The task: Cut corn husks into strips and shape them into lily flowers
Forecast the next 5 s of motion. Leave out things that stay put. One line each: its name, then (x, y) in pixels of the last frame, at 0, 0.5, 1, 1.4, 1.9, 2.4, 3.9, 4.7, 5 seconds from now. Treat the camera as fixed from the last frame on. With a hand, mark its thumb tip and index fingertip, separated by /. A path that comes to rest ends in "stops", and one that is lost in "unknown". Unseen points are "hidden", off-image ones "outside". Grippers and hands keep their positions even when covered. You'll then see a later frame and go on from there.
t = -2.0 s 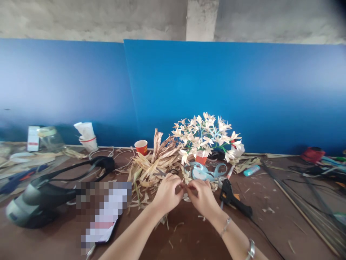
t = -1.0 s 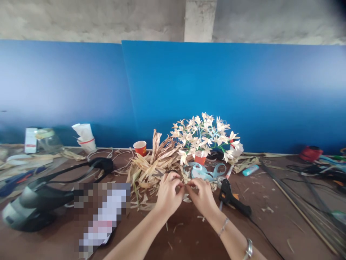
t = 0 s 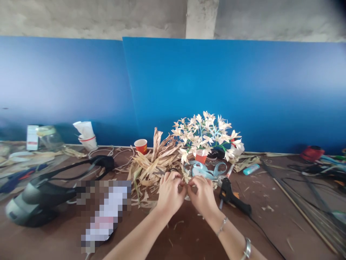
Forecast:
small corn husk flower: (187, 184) (173, 172) (171, 171) (169, 170) (183, 183) (184, 183) (183, 189) (191, 178) (189, 177)
left hand: (182, 186)/(183, 189) (172, 172)/(171, 177) (170, 170)/(169, 173) (168, 169)/(171, 171) (180, 185)/(182, 187) (181, 184)/(182, 189) (171, 174)/(171, 177) (155, 163)/(156, 161) (136, 162)/(137, 157)
right hand: (192, 184)/(190, 189) (190, 190)/(188, 194) (163, 224)/(160, 220) (174, 200)/(171, 202) (186, 187)/(184, 189) (189, 185)/(188, 189) (184, 190)/(185, 194) (193, 177)/(193, 181) (192, 180)/(190, 179)

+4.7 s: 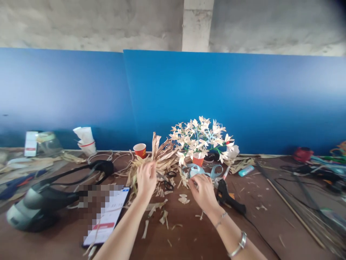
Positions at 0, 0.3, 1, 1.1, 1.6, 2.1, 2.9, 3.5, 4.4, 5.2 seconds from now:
small corn husk flower: (189, 181) (187, 180) (185, 181) (185, 181) (185, 181) (178, 183) hidden hidden (180, 174) (178, 182)
long pale corn husk: hidden (145, 167) (141, 166) (140, 166) (134, 172) (156, 170) (170, 168) (184, 173) (165, 167) (165, 167)
left hand: (154, 166)/(155, 164) (136, 166)/(136, 161) (127, 171)/(129, 170) (130, 174)/(133, 175) (135, 172)/(133, 175) (158, 166)/(157, 166) (166, 176)/(168, 179) (125, 165)/(125, 167) (169, 178)/(170, 176) (182, 191)/(181, 199)
right hand: (191, 180)/(191, 184) (189, 182)/(187, 182) (189, 184)/(186, 185) (189, 184)/(186, 186) (189, 185)/(185, 186) (180, 182)/(177, 186) (172, 174)/(170, 178) (183, 171)/(184, 177) (182, 174)/(182, 180) (183, 188)/(177, 190)

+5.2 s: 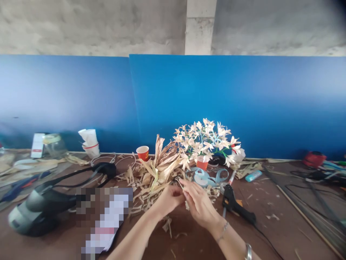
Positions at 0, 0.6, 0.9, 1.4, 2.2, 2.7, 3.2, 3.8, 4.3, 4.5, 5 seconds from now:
left hand: (186, 197)/(185, 205) (181, 194)/(187, 195) (181, 191)/(185, 192) (182, 190)/(184, 187) (179, 181)/(179, 184) (175, 178)/(175, 180) (180, 187)/(182, 179) (180, 187)/(181, 191) (179, 179)/(181, 186) (179, 179)/(179, 192) (185, 183)/(186, 181)
right hand: (187, 193)/(182, 195) (187, 191)/(188, 200) (187, 192)/(185, 192) (187, 190)/(186, 193) (188, 188)/(188, 191) (191, 185)/(191, 189) (191, 186)/(191, 189) (191, 185)/(190, 189) (183, 193)/(184, 198) (186, 189)/(185, 191) (187, 189)/(185, 192)

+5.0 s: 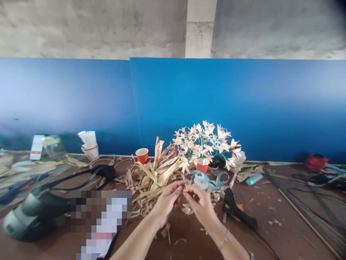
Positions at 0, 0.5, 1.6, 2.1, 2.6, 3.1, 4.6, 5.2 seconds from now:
black hot glue gun: (234, 209) (234, 209) (234, 209) (234, 209) (234, 209) (230, 205) (197, 199) (198, 200)
left hand: (184, 187)/(186, 184) (185, 191)/(183, 202) (188, 195)/(188, 199) (190, 196)/(188, 199) (189, 195)/(188, 201) (182, 190)/(183, 193) (177, 189)/(179, 192) (178, 188)/(179, 192)
right hand: (186, 193)/(184, 196) (187, 191)/(184, 194) (190, 187)/(192, 196) (187, 189)/(189, 197) (187, 188)/(191, 197) (243, 216)/(239, 201) (196, 201)/(196, 205) (197, 202)/(196, 206)

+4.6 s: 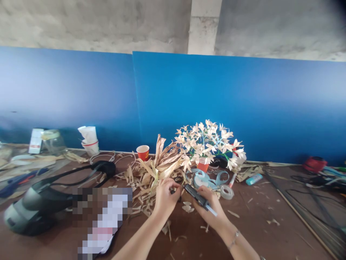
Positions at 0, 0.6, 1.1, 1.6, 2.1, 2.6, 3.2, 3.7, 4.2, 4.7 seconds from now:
black hot glue gun: (198, 198) (199, 198) (208, 193) (228, 200) (233, 206) stops
small corn husk flower: (182, 186) (183, 186) (184, 188) (181, 184) (180, 185) (182, 187) (185, 192) stops
left hand: (178, 187)/(180, 190) (179, 186)/(180, 190) (180, 189)/(181, 193) (178, 184)/(179, 187) (177, 185)/(178, 188) (179, 187)/(180, 190) (180, 193)/(183, 195) (182, 196)/(184, 198) stops
right hand: (197, 200)/(197, 203) (197, 200)/(197, 204) (202, 195)/(202, 195) (233, 207)/(231, 198) (191, 209)/(187, 210) (193, 203)/(188, 204) (192, 195)/(188, 196) stops

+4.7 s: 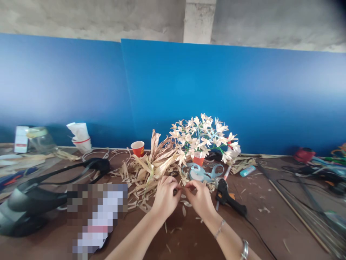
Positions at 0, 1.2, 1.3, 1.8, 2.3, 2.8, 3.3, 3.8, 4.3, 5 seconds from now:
black hot glue gun: (227, 198) (227, 198) (227, 198) (227, 198) (227, 198) (227, 198) (227, 198) (227, 198) (227, 198) (217, 183)
left hand: (179, 190)/(181, 192) (180, 186)/(182, 185) (179, 186)/(182, 183) (181, 189)/(184, 189) (184, 192)/(186, 193) (184, 192)/(187, 195) (184, 188)/(185, 189) (185, 188)/(186, 188) (181, 188)/(183, 190) (177, 182)/(177, 184)
right hand: (187, 188)/(186, 190) (189, 183)/(188, 184) (189, 183)/(189, 184) (188, 182)/(188, 187) (189, 182)/(191, 189) (190, 182)/(194, 190) (195, 177)/(193, 186) (192, 180)/(191, 180) (197, 179)/(196, 182) (218, 188)/(216, 184)

